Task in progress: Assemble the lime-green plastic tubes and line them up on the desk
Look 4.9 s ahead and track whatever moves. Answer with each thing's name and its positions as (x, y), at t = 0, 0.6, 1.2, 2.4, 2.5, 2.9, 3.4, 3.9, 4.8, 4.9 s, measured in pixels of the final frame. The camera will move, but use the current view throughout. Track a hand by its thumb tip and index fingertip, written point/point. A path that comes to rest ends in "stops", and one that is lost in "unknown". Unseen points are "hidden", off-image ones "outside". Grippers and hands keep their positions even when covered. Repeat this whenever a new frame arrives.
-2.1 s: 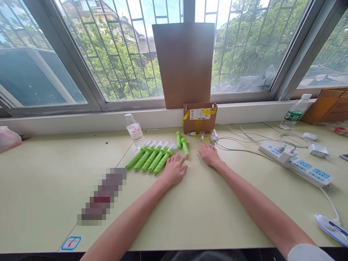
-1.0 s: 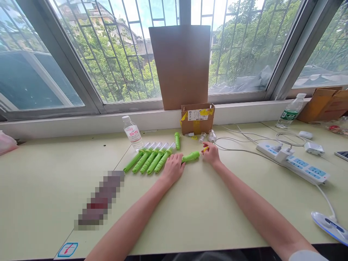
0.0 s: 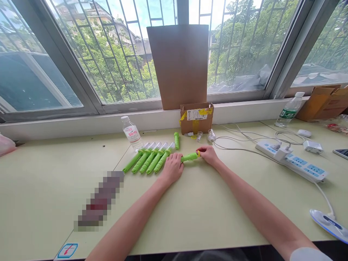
small yellow plastic cap: (198, 154) (200, 149) hidden hidden hidden (199, 160) stops
right hand: (197, 153)/(196, 153) (201, 151)/(201, 156) (187, 181)/(181, 182) (193, 174)/(190, 178) (195, 170)/(191, 173) (202, 159)/(197, 154) (202, 157)/(198, 154) (202, 158)/(201, 153) (201, 157)/(200, 156) (201, 157)/(200, 156)

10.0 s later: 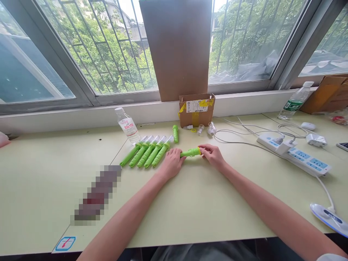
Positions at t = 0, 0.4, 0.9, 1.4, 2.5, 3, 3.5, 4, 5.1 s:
right hand: (199, 149)/(197, 148) (196, 153)/(195, 145) stops

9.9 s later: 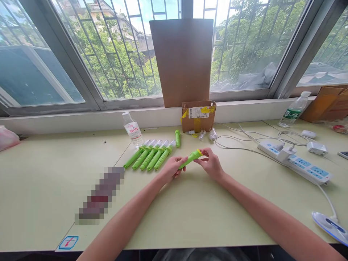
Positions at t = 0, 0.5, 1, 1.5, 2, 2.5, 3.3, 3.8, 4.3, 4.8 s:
left hand: (189, 158)/(187, 164) (191, 160)/(188, 163) (189, 159)/(188, 164) (191, 163)/(187, 160) (191, 162)/(188, 161) (189, 159)/(188, 162) (187, 156)/(187, 163) (190, 161)/(186, 163) (190, 160)/(188, 164) (193, 163)/(187, 162)

